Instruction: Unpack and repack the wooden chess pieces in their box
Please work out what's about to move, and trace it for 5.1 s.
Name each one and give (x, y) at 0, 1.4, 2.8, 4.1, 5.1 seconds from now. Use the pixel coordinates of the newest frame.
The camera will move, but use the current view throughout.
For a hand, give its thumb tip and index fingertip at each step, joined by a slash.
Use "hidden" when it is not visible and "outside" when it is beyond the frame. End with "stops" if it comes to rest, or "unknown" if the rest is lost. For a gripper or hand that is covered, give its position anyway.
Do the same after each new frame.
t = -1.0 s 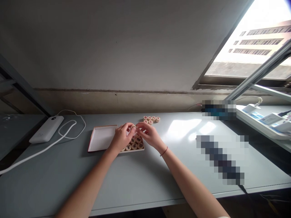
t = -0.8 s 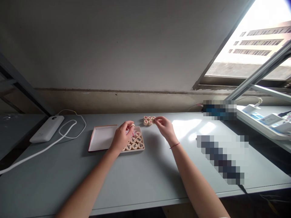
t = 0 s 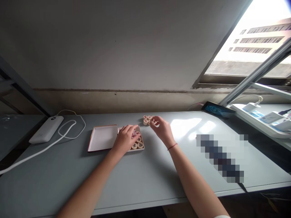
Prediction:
round wooden chess piece: hidden hidden (136, 129) (151, 122) (158, 120)
left hand: (138, 134)/(139, 127) (136, 134)/(135, 136) (135, 129)/(136, 130) (119, 130)/(122, 128) (124, 141)/(126, 140)
right hand: (150, 124)/(150, 123) (146, 129)/(142, 127) (139, 130)/(138, 130) (150, 124)/(148, 123) (140, 131)/(146, 138)

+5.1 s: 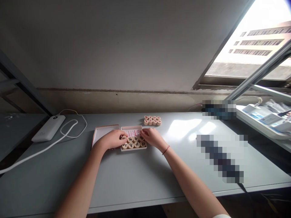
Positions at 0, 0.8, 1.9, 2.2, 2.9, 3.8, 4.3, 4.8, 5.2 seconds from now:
round wooden chess piece: (124, 138) (124, 140) (136, 129) (148, 127) (147, 126) stops
round wooden chess piece: hidden hidden hidden hidden hidden (136, 129) (132, 124) (139, 129) (152, 125)
left hand: (125, 140)/(127, 139) (126, 143)/(127, 143) (135, 132)/(138, 124) (128, 128)/(126, 121) (120, 130)/(122, 125) (137, 130)/(136, 130) (135, 126)/(132, 122) (139, 133)/(139, 128) (137, 132)/(138, 128)
right hand: (141, 131)/(147, 137) (141, 132)/(145, 139) (139, 130)/(139, 129) (148, 128)/(148, 128) (145, 128)/(145, 127) (139, 130)/(138, 133) (153, 126)/(154, 127) (140, 131)/(139, 129) (154, 129)/(152, 128)

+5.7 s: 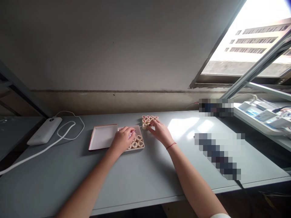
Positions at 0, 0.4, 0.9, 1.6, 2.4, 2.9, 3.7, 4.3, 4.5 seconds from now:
round wooden chess piece: hidden hidden (136, 129) (138, 130) (154, 125) stops
left hand: (133, 133)/(135, 132) (133, 137)/(132, 142) (137, 129)/(135, 130) (137, 133)/(138, 128) (136, 135)/(139, 132) (138, 139)/(136, 142) (137, 131)/(136, 129) (137, 133)/(137, 128) (136, 134)/(138, 127)
right hand: (150, 127)/(149, 126) (140, 136)/(139, 142) (140, 130)/(137, 130) (139, 131)/(140, 129) (155, 128)/(154, 124) (139, 133)/(144, 140) (153, 125)/(151, 123) (147, 126)/(147, 126) (141, 132)/(141, 130)

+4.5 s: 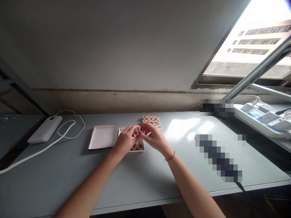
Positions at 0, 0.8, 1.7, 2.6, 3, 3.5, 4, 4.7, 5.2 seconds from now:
round wooden chess piece: (140, 130) (159, 125) stops
round wooden chess piece: hidden (122, 147) (125, 147) (134, 130) (132, 129) (147, 131) (148, 131) hidden hidden
round wooden chess piece: hidden (129, 147) (129, 147) (129, 147) (129, 147) hidden hidden (130, 147) (129, 140)
left hand: (137, 134)/(138, 127) (118, 134)/(124, 128) (125, 147)/(123, 148) (136, 132)/(135, 130) (133, 133)/(134, 127) (135, 137)/(135, 136) (129, 140)/(126, 148) (129, 146)/(125, 151) (131, 139)/(129, 142)
right hand: (142, 132)/(141, 130) (161, 129)/(160, 125) (143, 137)/(140, 139) (138, 132)/(136, 131) (151, 132)/(151, 134) (147, 133)/(150, 135) (148, 134)/(152, 137) (142, 136)/(143, 139) (140, 137)/(137, 136)

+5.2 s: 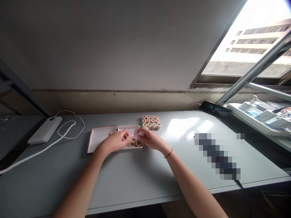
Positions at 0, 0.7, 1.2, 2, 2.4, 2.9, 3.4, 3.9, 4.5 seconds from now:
round wooden chess piece: (129, 139) (132, 128) (145, 130) (151, 130) stops
round wooden chess piece: (135, 145) (135, 145) (135, 145) (135, 145) (135, 145) (134, 144) (134, 144) (138, 132) (156, 130)
left hand: (131, 139)/(128, 141) (133, 131)/(134, 125) (141, 135)/(141, 130) (132, 135)/(133, 139) (132, 136)/(133, 140) (138, 132)/(138, 133) (132, 146)/(131, 149) (136, 133)/(135, 135) (122, 135)/(122, 132)
right hand: (140, 137)/(137, 136) (155, 133)/(159, 136) (145, 131)/(149, 137) (152, 136)/(157, 136) (151, 134)/(158, 135) (142, 134)/(146, 138) (156, 131)/(162, 135) (142, 136)/(144, 140) (155, 130)/(159, 136)

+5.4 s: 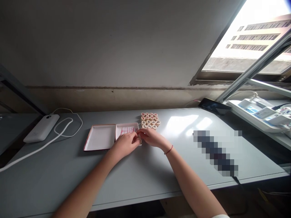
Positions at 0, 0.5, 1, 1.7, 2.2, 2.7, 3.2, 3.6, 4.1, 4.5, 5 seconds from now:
folded red-lined chessboard sheet: (128, 131) (128, 131) (128, 131) (128, 131) (128, 131) (128, 131) (123, 134) (150, 142) (154, 143) (152, 140) (152, 140)
round wooden chess piece: (138, 140) (136, 126) (135, 125) (160, 127) stops
left hand: (139, 140)/(137, 143) (137, 127)/(136, 128) (136, 129)/(135, 125) (128, 130)/(127, 132) (117, 133)/(116, 129) (117, 133)/(119, 130) (118, 133)/(119, 129) (120, 143)/(120, 137) (121, 141)/(118, 143) (127, 150)/(124, 153) (127, 151)/(125, 156)
right hand: (142, 134)/(137, 137) (145, 125)/(143, 124) (159, 125)/(161, 128) (161, 129)/(164, 129) (159, 132)/(164, 135) (139, 130)/(137, 130) (135, 131)/(132, 129) (155, 135)/(154, 135) (157, 138)/(156, 132) (146, 143)/(147, 147) (134, 151)/(137, 155)

